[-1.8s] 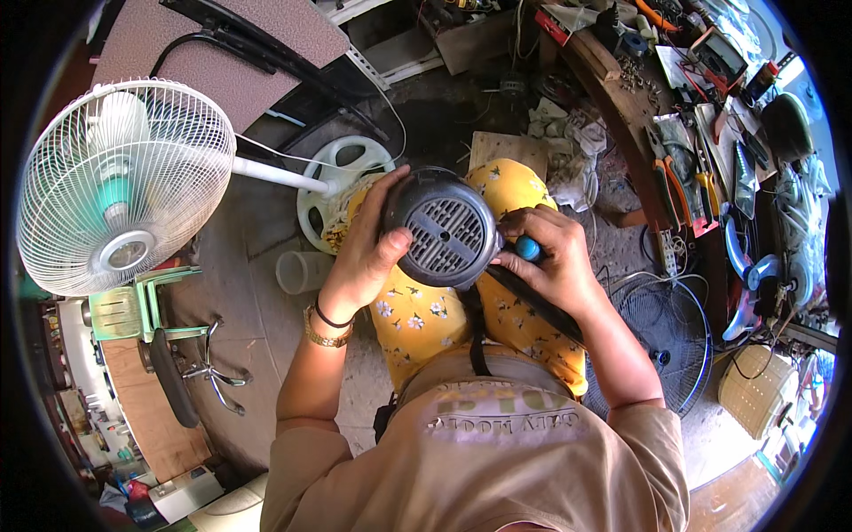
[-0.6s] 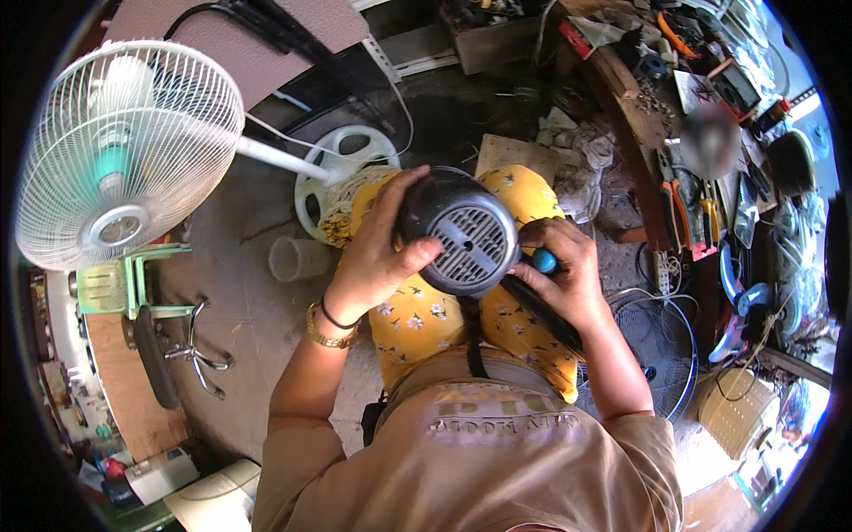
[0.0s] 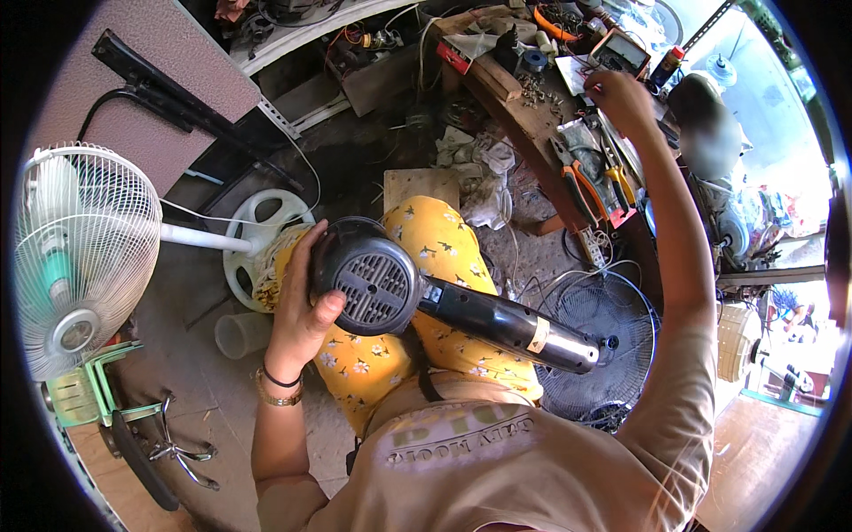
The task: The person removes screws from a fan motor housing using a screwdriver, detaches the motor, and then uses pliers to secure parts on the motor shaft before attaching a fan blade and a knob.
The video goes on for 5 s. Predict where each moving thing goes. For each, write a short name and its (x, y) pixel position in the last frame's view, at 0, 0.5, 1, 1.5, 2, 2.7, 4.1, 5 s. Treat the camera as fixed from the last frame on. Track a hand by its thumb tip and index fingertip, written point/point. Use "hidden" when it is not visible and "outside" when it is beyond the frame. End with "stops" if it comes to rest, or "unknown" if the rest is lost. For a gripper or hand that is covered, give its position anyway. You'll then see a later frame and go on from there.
black fan motor housing with neck: (379, 282) (370, 282) (370, 280) (370, 284) (363, 288) (361, 290) (370, 289) (372, 285)
black and blue screwdriver: hidden hidden hidden (483, 205) (415, 258) (415, 267) (560, 287) (461, 419)
left hand: (342, 300)/(319, 227) (341, 303)/(317, 230) (339, 301)/(318, 227) (342, 302)/(318, 228) (348, 299)/(318, 228) (347, 296)/(319, 227) (350, 291)/(321, 227) (357, 287)/(324, 224)
right hand: (593, 94)/(589, 88) (559, 91)/(560, 91) (570, 80)/(571, 77) (446, 234)/(450, 221) (391, 285)/(385, 270) (395, 288)/(387, 277) unknown

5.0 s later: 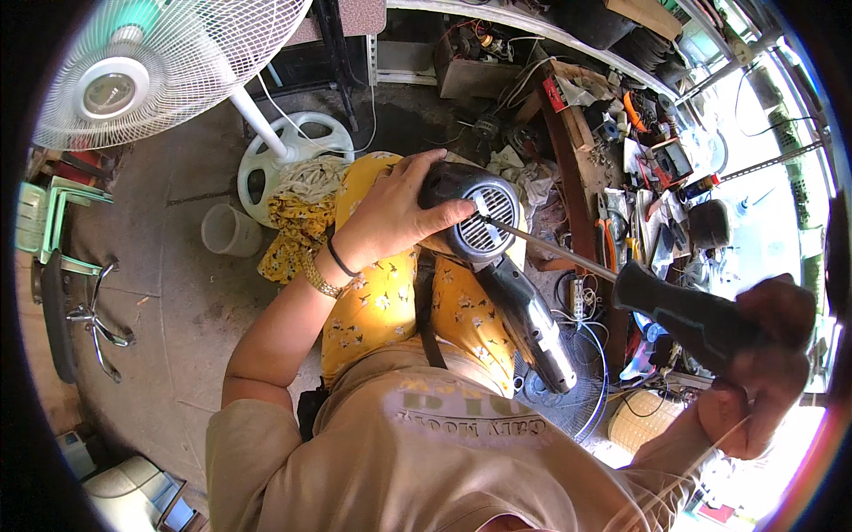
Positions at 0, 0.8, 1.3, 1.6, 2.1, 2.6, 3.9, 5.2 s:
black fan motor housing with neck: (477, 219) (449, 213) (449, 213) (449, 213) (458, 220) stops
black and blue screwdriver: (639, 289) (641, 289) (675, 334) (637, 299) (631, 298) (645, 294) (643, 294) (675, 294)
left hand: (469, 214)/(435, 155) (599, 351)/(632, 203) (672, 378)/(692, 291) (556, 357)/(566, 351) (481, 289)/(466, 270) (490, 259)/(475, 233) (499, 251)/(477, 229) (488, 248)/(484, 236)
right hand: (713, 406)/(734, 296) (717, 368)/(752, 270) (702, 407)/(736, 341) (693, 402)/(747, 317) (715, 394)/(747, 310) (723, 381)/(779, 264) (708, 334)/(753, 207) (700, 309)/(766, 163)

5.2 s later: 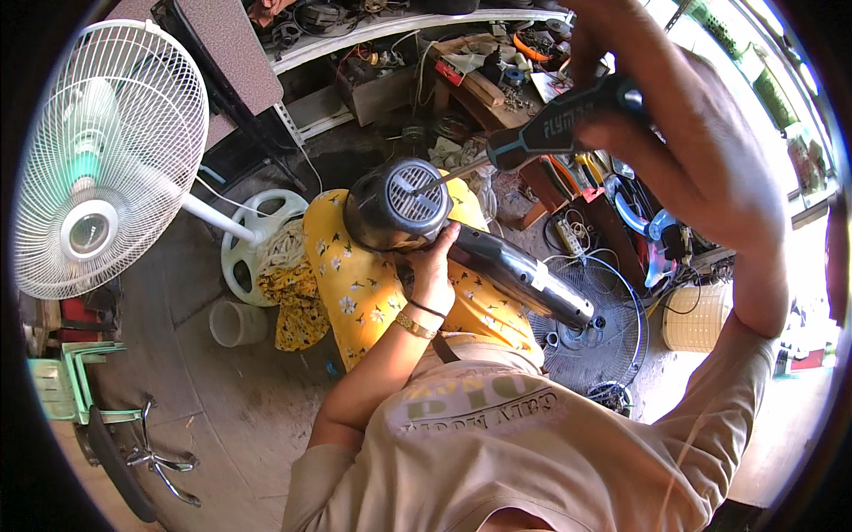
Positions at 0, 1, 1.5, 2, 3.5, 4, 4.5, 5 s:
black fan motor housing with neck: (406, 213) (182, 180) (287, 119) (367, 146) (344, 134) (340, 156) (351, 171) (352, 167)
black and blue screwdriver: (526, 141) (520, 237) (542, 159) hidden hidden hidden hidden hidden
left hand: (448, 228)/(443, 221) (209, 164)/(230, 119) (335, 144)/(320, 121) (375, 189)/(366, 177) (405, 156)/(353, 122) (407, 161)/(371, 123) (389, 192)/(378, 167) (388, 201)/(375, 172)
right hand: (574, 141)/outside (510, 258)/(520, 247) (536, 155)/(534, 155) (564, 106)/(562, 98) (271, 72)/(288, 66) (289, 110)/(295, 93) (168, 15)/(136, 16) (170, 30)/(143, 13)

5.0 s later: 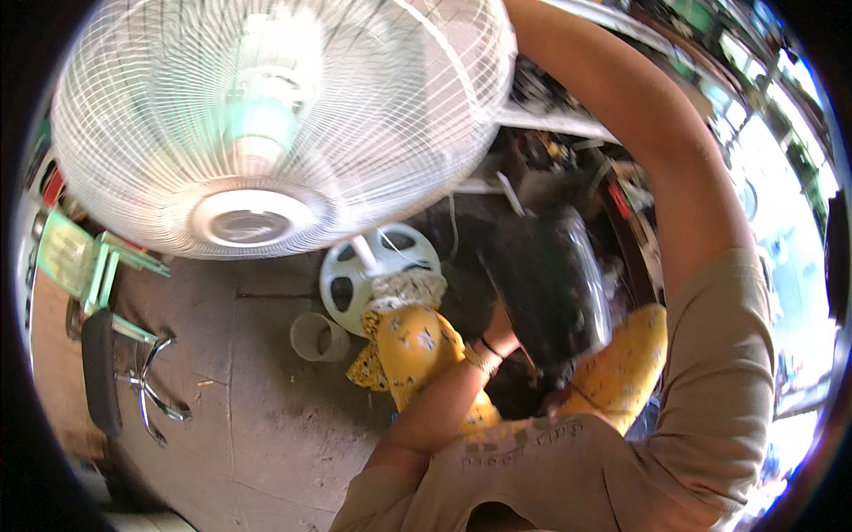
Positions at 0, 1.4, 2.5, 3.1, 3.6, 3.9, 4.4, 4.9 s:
black fan motor housing with neck: (546, 289) (563, 234) (526, 276) (522, 284) (540, 233) (605, 237) (547, 326) (521, 344)
black wire fan grille with round centre cap: (626, 450) (626, 450) (680, 460) (720, 417) (670, 459) (643, 422) stops
black power cord with plug: (674, 456) (674, 456) (674, 456) (674, 456) (674, 456) (674, 456) (674, 456) (641, 429)
left hand: (545, 318)/(541, 284) (562, 289)/(564, 260) (535, 321)/(533, 311) (531, 323)/(526, 311) (540, 295)/(541, 276) (581, 298)/(577, 263) (532, 407)/(521, 360) (510, 406)/(509, 383)
right hand: (384, 16)/outside (652, 393)/(661, 376) (679, 521)/(675, 515) (709, 495)/(706, 484) (651, 518)/(649, 516) (638, 474)/(635, 473) (625, 450)/(636, 469) (596, 398)/(615, 410)

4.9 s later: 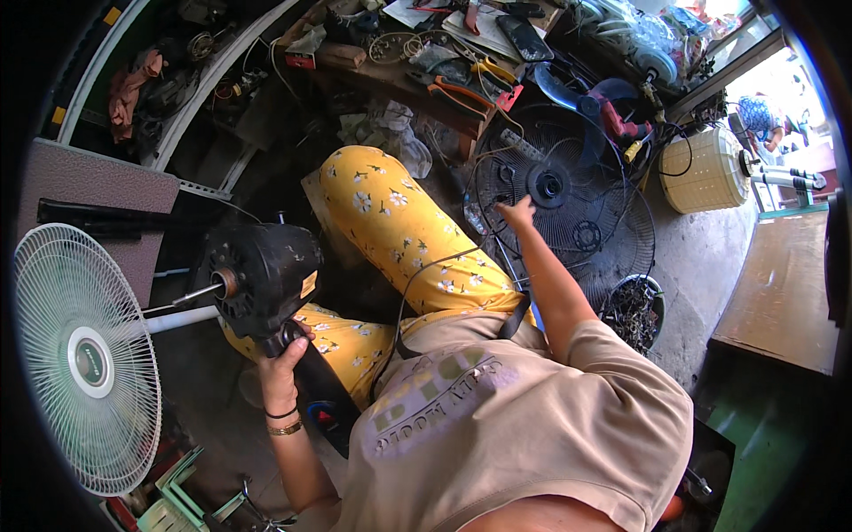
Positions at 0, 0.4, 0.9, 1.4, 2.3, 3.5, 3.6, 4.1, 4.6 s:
black fan motor housing with neck: (268, 287) (260, 293) (204, 306) (186, 320) (271, 260) (262, 266) stops
black wire fan grille with slotted hub: (586, 235) (586, 235) (586, 235) (586, 235) (586, 235) (628, 63) (537, 43) (269, 154) (277, 191)
black power cord with plug: (486, 239) (474, 227) (412, 267) (276, 174) hidden hidden hidden hidden hidden
left hand: (301, 341)/(292, 320) (299, 343)/(291, 323) (249, 363)/(237, 332) (241, 382)/(223, 344) (297, 304)/(288, 288) (224, 375)/(145, 256) (200, 385)/(117, 249) (190, 393)/(173, 341) (192, 399)/(191, 347)
right hand: (496, 204)/(532, 195) (499, 211)/(492, 207) (421, 244)/(420, 203) (272, 268)/(266, 249) (628, 283)/(631, 289) (727, 62)/(704, 33) (684, 21)/outside outside (390, 109)/(351, 76)

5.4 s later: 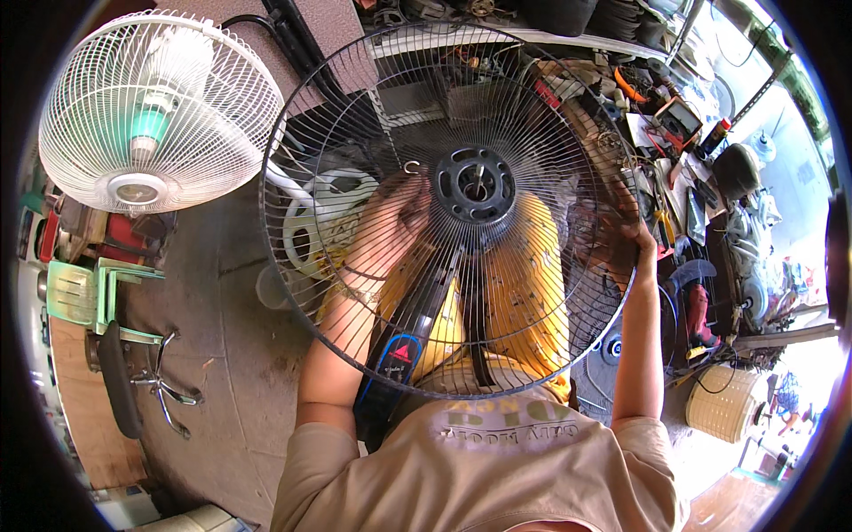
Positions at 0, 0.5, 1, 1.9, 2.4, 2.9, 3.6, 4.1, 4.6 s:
black wire fan grille with slotted hub: (474, 186) (485, 183) (681, 162) (487, 183) (484, 201) (483, 208) (471, 204) (462, 203) (464, 202)
left hand: (407, 182)/(415, 172) (405, 166)/(415, 157) (511, 85)/(512, 92) (258, 188)/(342, 133) (291, 179)/(359, 147) (296, 177)/(363, 153) (296, 155)/(365, 144) (297, 156)/(358, 145) (279, 209)/(335, 180)
right hand: (628, 231)/(613, 183) (640, 233)/(624, 191) (739, 297)/(741, 250) (650, 233)/(643, 198) (626, 257)/(616, 225) (624, 265)/(612, 232) (605, 282)/(614, 247) (603, 287)/(618, 243) (620, 230)/(609, 192)

